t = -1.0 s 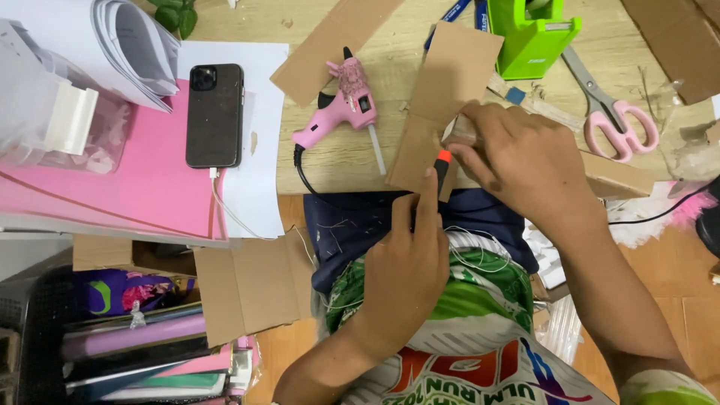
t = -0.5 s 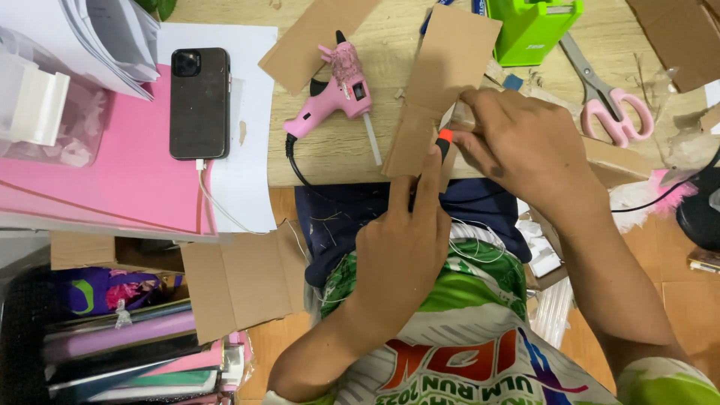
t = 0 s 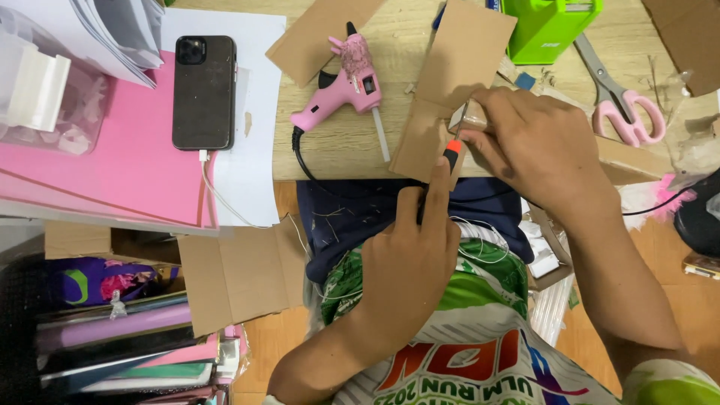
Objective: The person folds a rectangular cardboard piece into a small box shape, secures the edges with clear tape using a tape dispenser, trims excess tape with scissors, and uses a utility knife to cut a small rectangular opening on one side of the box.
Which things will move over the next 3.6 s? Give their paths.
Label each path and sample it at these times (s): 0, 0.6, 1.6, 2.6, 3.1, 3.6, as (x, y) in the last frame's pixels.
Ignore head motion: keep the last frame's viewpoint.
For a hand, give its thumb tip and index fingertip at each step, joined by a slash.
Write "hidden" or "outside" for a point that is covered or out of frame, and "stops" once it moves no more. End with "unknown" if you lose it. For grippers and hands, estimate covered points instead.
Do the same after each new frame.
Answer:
orange and black utility knife: (449, 161) (432, 154) (432, 146) (418, 124) (443, 95) (495, 81)
long narrow taped cardboard box: (554, 143) (542, 135) (540, 135) (570, 133) hidden hidden
left hand: (442, 214)/(443, 164) (423, 202)/(427, 157) (419, 195)/(429, 149) (412, 168)/(416, 127) (434, 139)/(437, 105) (492, 149)/(496, 103)
right hand: (462, 125)/(469, 96) (458, 127)/(477, 102) (464, 128)/(481, 97) (562, 132)/(586, 83) unknown

